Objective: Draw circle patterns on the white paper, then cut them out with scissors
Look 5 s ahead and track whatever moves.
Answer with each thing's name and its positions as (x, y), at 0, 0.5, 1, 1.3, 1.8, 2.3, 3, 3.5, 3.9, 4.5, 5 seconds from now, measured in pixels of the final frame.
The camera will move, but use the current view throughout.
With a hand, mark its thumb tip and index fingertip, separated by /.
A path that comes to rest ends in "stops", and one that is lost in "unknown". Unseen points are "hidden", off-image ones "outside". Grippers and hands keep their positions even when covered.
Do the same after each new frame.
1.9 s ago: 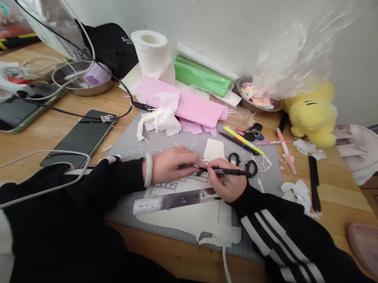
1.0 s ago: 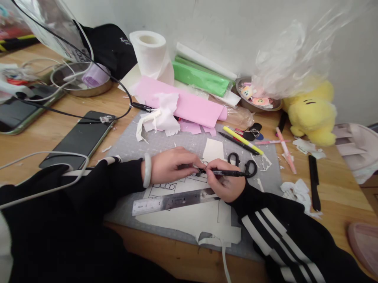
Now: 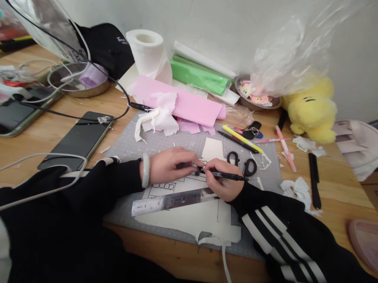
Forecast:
black marker pen: (226, 175) (226, 175) (225, 175) (225, 176) (236, 175) (238, 169) (234, 172) (231, 177) (238, 169) (239, 174) (237, 193)
black pen cap: (197, 172) (197, 172) (197, 171) (197, 171) (202, 177) (201, 167) (194, 162) (196, 165) (201, 163) (203, 168) (203, 174)
left hand: (196, 170)/(202, 167) (196, 169)/(202, 167) (196, 169)/(201, 166) (195, 169)/(201, 166) (195, 173)/(198, 171) (194, 167)/(195, 164) (189, 161)/(191, 159) (189, 162)/(190, 161) (195, 163)/(197, 160) (199, 165)/(206, 165) (201, 169)/(207, 171)
right hand: (208, 172)/(206, 175) (208, 173)/(206, 175) (208, 173)/(206, 175) (208, 172)/(206, 176) (213, 170)/(210, 174) (217, 162)/(214, 166) (208, 167)/(217, 170) (209, 171)/(217, 173) (215, 165)/(223, 169) (215, 170)/(223, 173) (212, 177)/(217, 183)

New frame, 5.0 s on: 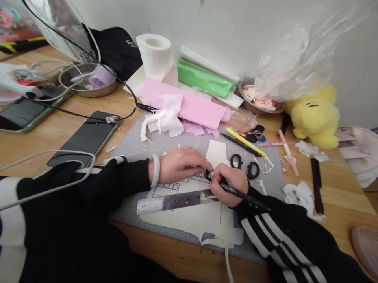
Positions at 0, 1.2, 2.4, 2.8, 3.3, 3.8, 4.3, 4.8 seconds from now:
black marker pen: (241, 195) (232, 205) (253, 164) (245, 172) (231, 197) (237, 200) (221, 187) (235, 175)
steel ruler: (182, 200) (182, 200) (182, 200) (182, 200) (184, 203) (173, 221) (168, 237) (181, 210)
black pen cap: (208, 175) (209, 175) (205, 159) (195, 155) (180, 152) hidden hidden hidden
left hand: (205, 170)/(212, 173) (208, 176)/(214, 174) (204, 155)/(207, 151) (195, 150)/(196, 145) (180, 148)/(185, 143) (194, 210)/(177, 214) (179, 230)/(143, 258) (190, 199)/(172, 206)
right hand: (216, 179)/(221, 185) (215, 183)/(219, 193) (230, 153)/(237, 161) (225, 159)/(228, 159) (213, 201)/(218, 194) (211, 194)/(220, 195) (208, 178)/(211, 179) (215, 169)/(225, 165)

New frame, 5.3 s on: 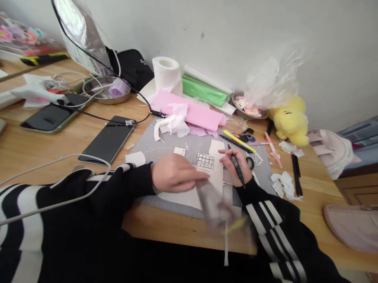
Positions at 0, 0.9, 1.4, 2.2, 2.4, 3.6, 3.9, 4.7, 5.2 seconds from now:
black marker pen: (236, 165) (228, 175) (224, 174) stops
steel ruler: (210, 200) (192, 166) (196, 148) (199, 141) (199, 140) (198, 140) (198, 141) (196, 148) (191, 175)
left hand: (199, 192)/(206, 189) (202, 167)/(200, 170) (200, 147)/(190, 154) (199, 140)/(197, 145) (198, 140)/(195, 144) (197, 139)/(193, 144) (197, 140)/(194, 144) (196, 148)/(193, 150) (190, 174)/(186, 175)
right hand: (223, 158)/(225, 155) (214, 166)/(213, 165) (212, 167)/(210, 167) stops

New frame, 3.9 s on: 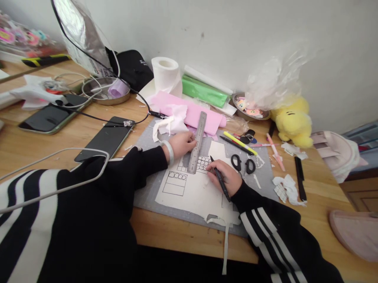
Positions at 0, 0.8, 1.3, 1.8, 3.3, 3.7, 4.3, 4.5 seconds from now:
black marker pen: (220, 178) (221, 179) (221, 179) (225, 187) (224, 190) (222, 190) (222, 198) (222, 204)
steel ruler: (197, 143) (195, 150) (189, 179) stops
left hand: (197, 142)/(193, 146) (195, 149)/(192, 152) (188, 176)/(184, 177) (190, 175)/(185, 172) (190, 181)/(194, 162) (189, 180)/(194, 162) stops
right hand: (210, 173)/(207, 171) (211, 173)/(208, 172) (210, 172)/(207, 170) (208, 178)/(201, 173) (203, 183)/(208, 184) (201, 183)/(207, 183) (201, 190)/(207, 190) (199, 196)/(206, 196)

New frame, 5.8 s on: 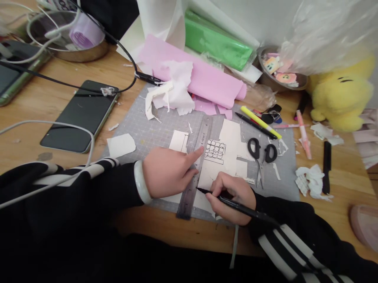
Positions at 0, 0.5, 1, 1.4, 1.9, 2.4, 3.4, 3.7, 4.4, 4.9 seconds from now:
black marker pen: (238, 207) (239, 180) (240, 177) (240, 176) (240, 176) (240, 176) (238, 188) (238, 193) (250, 171) (247, 163)
steel ruler: (196, 167) (189, 174) (194, 172) (194, 170) (195, 168) (194, 168) (195, 169) (195, 169) (190, 171) (191, 169)
left hand: (195, 169)/(201, 148) (180, 194)/(196, 155) (189, 192)/(199, 151) (190, 189)/(200, 149) (190, 187)/(199, 149) (190, 186)/(201, 148) (192, 187)/(200, 149) (191, 184)/(199, 149) (193, 191)/(186, 160) (198, 216)/(202, 199)
right hand: (208, 197)/(217, 199) (214, 177)/(210, 171) (215, 174)/(210, 171) (215, 174)/(210, 171) (215, 174)/(210, 171) (214, 173)/(209, 170) (212, 183)/(207, 183) (210, 190)/(205, 191) (225, 171)/(222, 175) (222, 163)/(220, 168)

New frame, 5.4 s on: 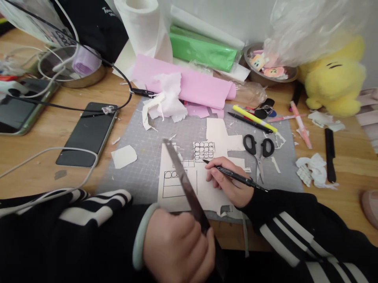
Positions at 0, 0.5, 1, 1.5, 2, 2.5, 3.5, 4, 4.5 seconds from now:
black marker pen: (235, 175) (237, 177) (239, 172) (236, 173) (238, 171) (236, 172) (244, 194) stops
steel ruler: (194, 203) (176, 204) (180, 196) (181, 206) (183, 200) (182, 202) stops
left hand: (210, 246)/(212, 236) (224, 220)/(217, 221) (215, 219)/(221, 202) (211, 228)/(218, 206) (213, 223)/(219, 203) (212, 226)/(217, 205) (207, 226)/(219, 206) (211, 223)/(219, 202) (211, 226)/(216, 207)
right hand: (213, 169)/(207, 170) (214, 168)/(208, 170) (216, 165)/(211, 167) (213, 165)/(210, 168) (212, 167)/(204, 167) (211, 170)/(203, 170) (227, 204)/(224, 191) (228, 201)/(225, 189) (229, 201)/(225, 190)

